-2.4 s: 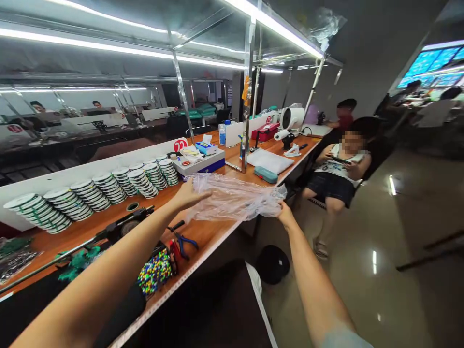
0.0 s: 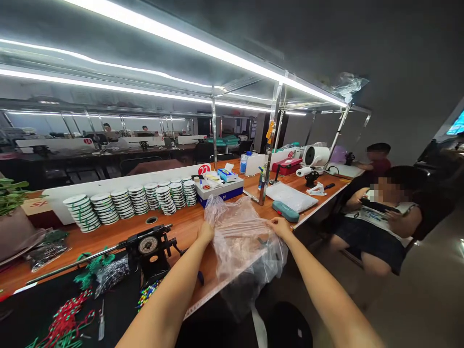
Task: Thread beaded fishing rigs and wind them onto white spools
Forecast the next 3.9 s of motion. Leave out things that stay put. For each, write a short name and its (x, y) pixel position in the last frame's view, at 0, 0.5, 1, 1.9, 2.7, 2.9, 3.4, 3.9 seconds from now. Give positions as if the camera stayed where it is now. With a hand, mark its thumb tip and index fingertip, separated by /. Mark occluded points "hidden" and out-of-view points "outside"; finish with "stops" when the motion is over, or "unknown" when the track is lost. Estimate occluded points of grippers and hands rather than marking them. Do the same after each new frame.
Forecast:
large clear plastic bag: (244, 246) (243, 250) (247, 248) (251, 245) (259, 229) (257, 231) (259, 232) (255, 233)
right hand: (262, 226)/(264, 227) (251, 205)/(254, 205) (257, 204)/(260, 205) (274, 227)/(282, 228) (299, 227)/(301, 232) (290, 219)/(293, 218) (263, 271)/(272, 273) unknown

